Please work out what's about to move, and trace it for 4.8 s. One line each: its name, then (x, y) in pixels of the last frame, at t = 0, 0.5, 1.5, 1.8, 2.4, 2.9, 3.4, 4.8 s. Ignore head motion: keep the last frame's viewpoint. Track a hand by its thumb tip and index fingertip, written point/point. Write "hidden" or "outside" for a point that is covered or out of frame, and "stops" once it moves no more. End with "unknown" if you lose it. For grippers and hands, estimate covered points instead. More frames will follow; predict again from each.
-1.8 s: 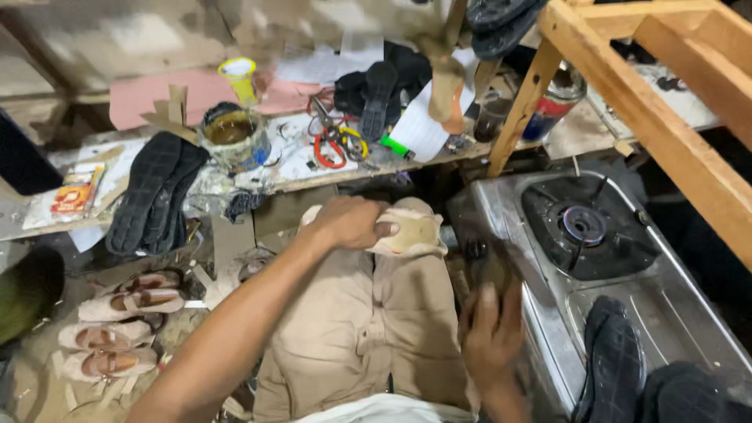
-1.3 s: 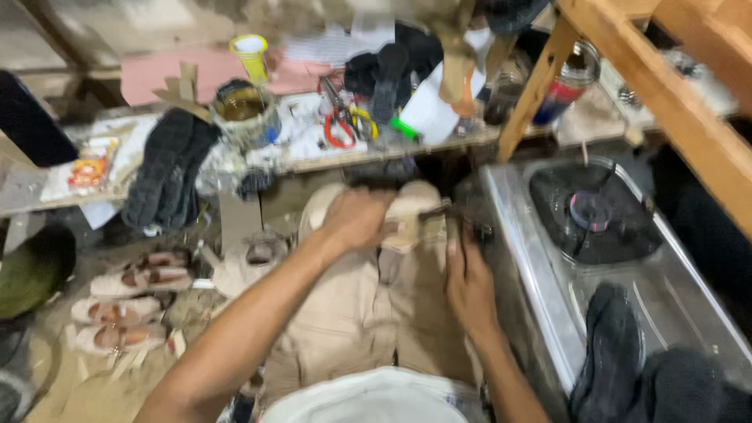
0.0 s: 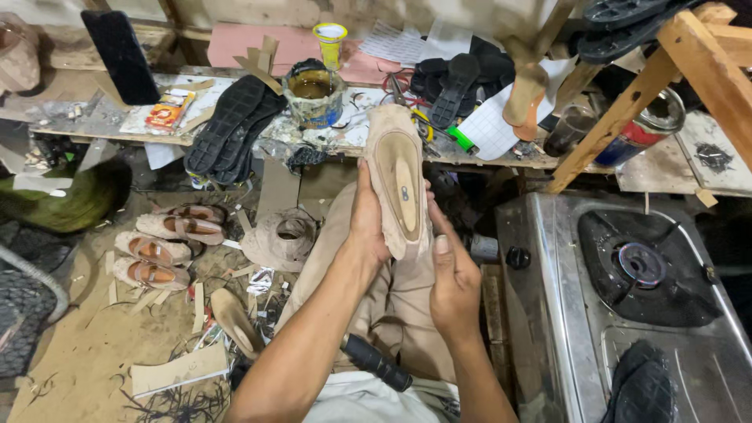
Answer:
beige shoe on a last: (396, 182) (447, 194) (383, 207) (365, 198) (364, 198) (360, 194) (361, 207) (367, 203)
metal pincers: (398, 95) (398, 95) (398, 95) (398, 95) (398, 95) (446, 96) (387, 213) (364, 234)
left hand: (358, 164)/(416, 171) (412, 172)/(434, 173) (400, 216)/(374, 162) (362, 218)/(347, 174) (351, 230)/(340, 185) (341, 220)/(334, 202) (320, 211)/(315, 205) (347, 245)/(345, 199)
right hand: (442, 240)/(433, 209) (461, 239)/(459, 214) (431, 244)/(432, 224) (376, 214)/(365, 184) (400, 133)/(392, 118) (431, 105)/(443, 108) (386, 228)/(395, 217) (389, 256)/(379, 236)

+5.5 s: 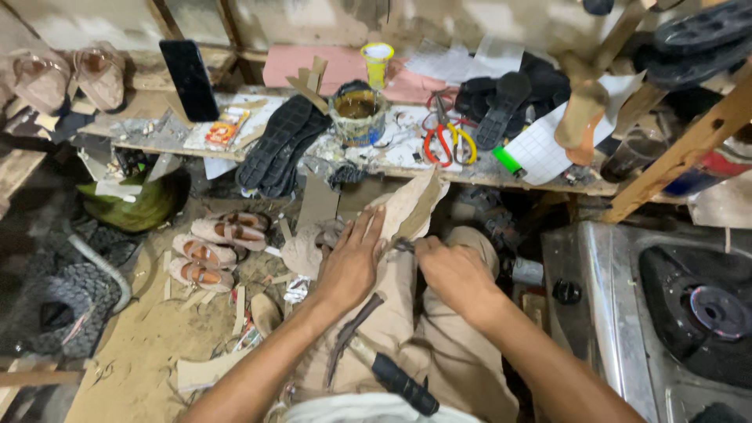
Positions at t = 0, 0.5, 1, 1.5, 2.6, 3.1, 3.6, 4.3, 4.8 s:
beige shoe on a last: (402, 214) (399, 207) (408, 208) (404, 206) (371, 240) (378, 233) (389, 234) (396, 230) (388, 230)
hammer with black grip: (383, 367) (383, 367) (383, 367) (383, 367) (383, 367) (383, 367) (415, 317) (428, 298) (456, 311)
metal pincers: (407, 246) (404, 222) (414, 213) (418, 210) (406, 217) (448, 382) hidden hidden hidden
left hand: (383, 241)/(379, 205) (385, 224)/(377, 187) (395, 230)/(394, 191) (396, 226)/(381, 192) (401, 196)/(400, 200) (391, 209)/(390, 172) (390, 240)/(385, 195) (365, 195)/(386, 189) (416, 205)/(397, 173)
right hand: (436, 260)/(431, 250) (430, 235)/(423, 228) (435, 224)/(436, 224) (441, 220)/(442, 213) (418, 236)/(421, 239) (453, 369)/(451, 346) (419, 316)/(422, 317) (415, 277)/(422, 272) (450, 306)/(439, 319)

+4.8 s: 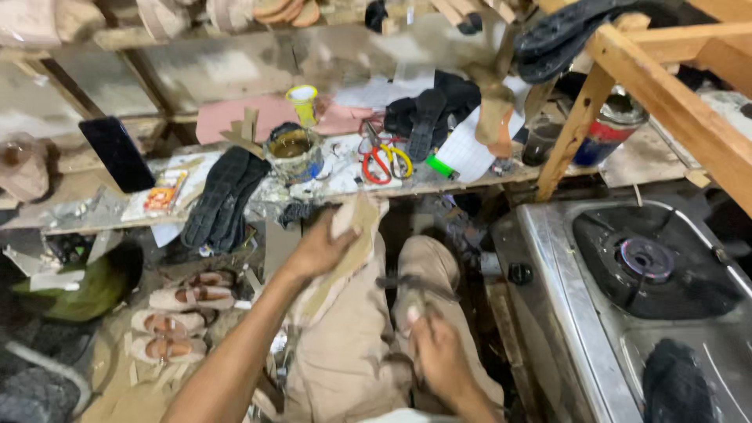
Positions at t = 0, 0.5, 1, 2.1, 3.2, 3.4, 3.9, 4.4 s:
beige shoe on a last: (343, 256) (310, 268) (302, 278) (376, 234) (423, 244) (483, 266) (695, 247) (716, 301)
hammer with black grip: (417, 317) (466, 309) (397, 296) (373, 401) stops
left hand: (363, 226)/(340, 201) (300, 272)/(291, 259) (296, 284)/(288, 272) (324, 232)/(349, 219) (382, 235)/(389, 239) (415, 241)/(427, 244) (382, 258)/(395, 256) (383, 265)/(395, 263)
right hand: (415, 314)/(410, 331) (491, 319)/(457, 291) (400, 292)/(400, 319) (390, 282)/(394, 258) (437, 289)/(448, 272) (509, 303)/(500, 285) (690, 271)/(713, 256) (749, 315)/outside

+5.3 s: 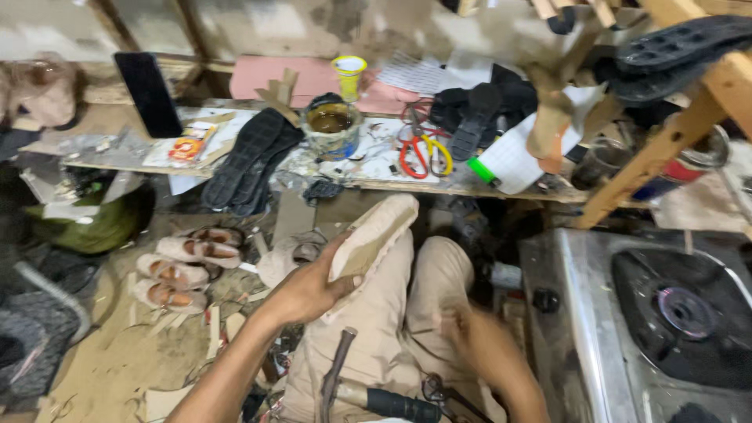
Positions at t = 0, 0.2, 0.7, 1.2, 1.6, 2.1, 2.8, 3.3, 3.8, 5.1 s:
beige shoe on a last: (367, 249) (362, 240) (379, 247) (374, 246) (369, 240) (369, 242) (365, 245) (373, 246) (386, 250) (378, 252)
metal pincers: (444, 395) (432, 392) (407, 301) (378, 266) (365, 262) (368, 262) (377, 251) (388, 252) (402, 262) (400, 247)
left hand: (360, 282)/(346, 232) (350, 269)/(339, 222) (373, 271)/(372, 232) (356, 255)/(368, 235) (347, 255)/(350, 223) (360, 244)/(366, 221) (361, 236)/(363, 218) (362, 252)/(366, 213) (379, 258)/(380, 222) (386, 236)/(398, 208)
right hand: (443, 321)/(446, 311) (443, 402)/(456, 368) (404, 310)/(404, 301) (394, 296)/(392, 274) (394, 283)/(388, 267) (388, 282)/(385, 269) (392, 273)/(388, 258) (395, 279)/(393, 269) (406, 293)/(407, 288) (412, 269)/(410, 262)

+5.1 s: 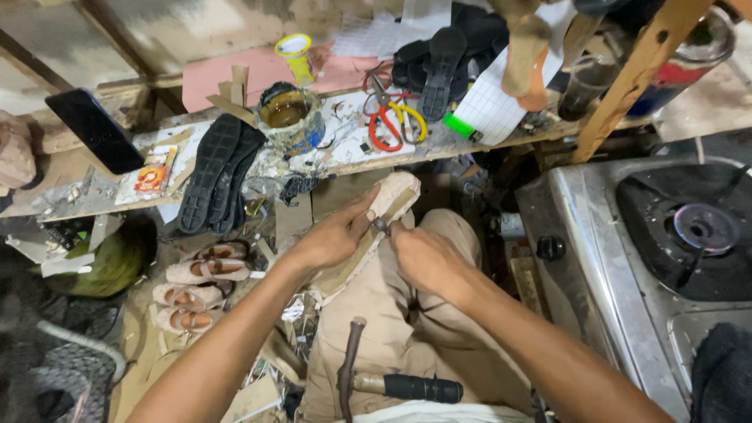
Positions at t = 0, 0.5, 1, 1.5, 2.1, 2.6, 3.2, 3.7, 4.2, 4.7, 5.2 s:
beige shoe on a last: (367, 235) (366, 238) (352, 254) (351, 246) (336, 242) (348, 232) (347, 236) (348, 229) (345, 235) (341, 247) (347, 237)
metal pincers: (383, 227) (404, 217) (380, 132) (380, 96) stops
left hand: (371, 217)/(377, 184) (383, 216)/(377, 188) (352, 247)/(362, 219) (355, 270)/(349, 210) (345, 271)/(348, 206) (351, 278)/(339, 216) (341, 249)/(342, 212) (341, 239)/(342, 207) (338, 239)/(328, 207) (344, 259)/(339, 212) (345, 243)/(335, 209)
right hand: (404, 244)/(402, 237) (412, 237)/(417, 237) (377, 140)/(375, 125) (372, 236)/(360, 203) (369, 248)/(358, 239) (364, 263)/(364, 258) (351, 257)/(348, 260) (349, 253)/(352, 252) (347, 252)/(368, 244) (354, 239)/(342, 219) (359, 228)/(343, 212)

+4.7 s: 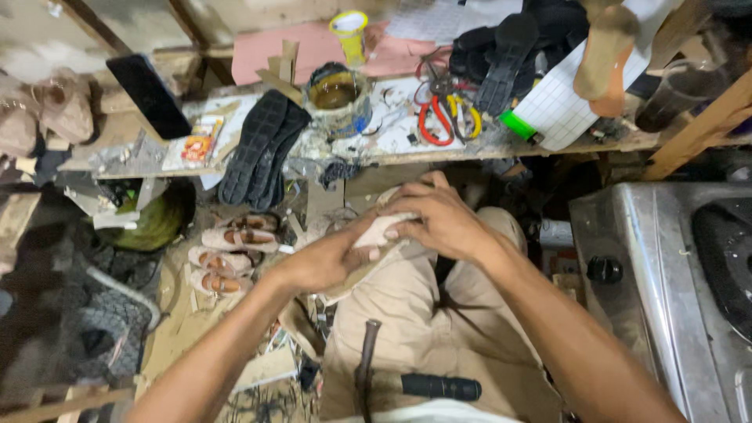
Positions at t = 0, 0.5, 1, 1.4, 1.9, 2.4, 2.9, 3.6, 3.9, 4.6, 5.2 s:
beige shoe on a last: (378, 241) (385, 230) (368, 243) (363, 248) (372, 204) (358, 194) (321, 219) (332, 240) (323, 238) (336, 229) (340, 215)
hammer with black grip: (409, 384) (409, 384) (409, 384) (409, 384) (409, 384) (409, 384) (483, 306) (423, 298) (415, 299) (433, 285) (429, 283)
left hand: (380, 253)/(380, 204) (383, 237)/(376, 200) (373, 250)/(382, 211) (344, 214)/(369, 204) (324, 188)/(318, 144) (327, 165)/(319, 139) (302, 206)/(281, 185) (310, 229)/(275, 210) (310, 232)/(274, 227) (315, 221)/(277, 213) (320, 205)/(284, 194)
right hand: (393, 234)/(383, 212) (399, 222)/(384, 204) (406, 233)/(390, 209) (413, 224)/(406, 201) (429, 194)/(417, 205) (415, 301)/(416, 282) (479, 292)/(472, 272) (427, 261)/(410, 276) (420, 263)/(402, 284) (445, 260)/(430, 290) (433, 254)/(417, 282)

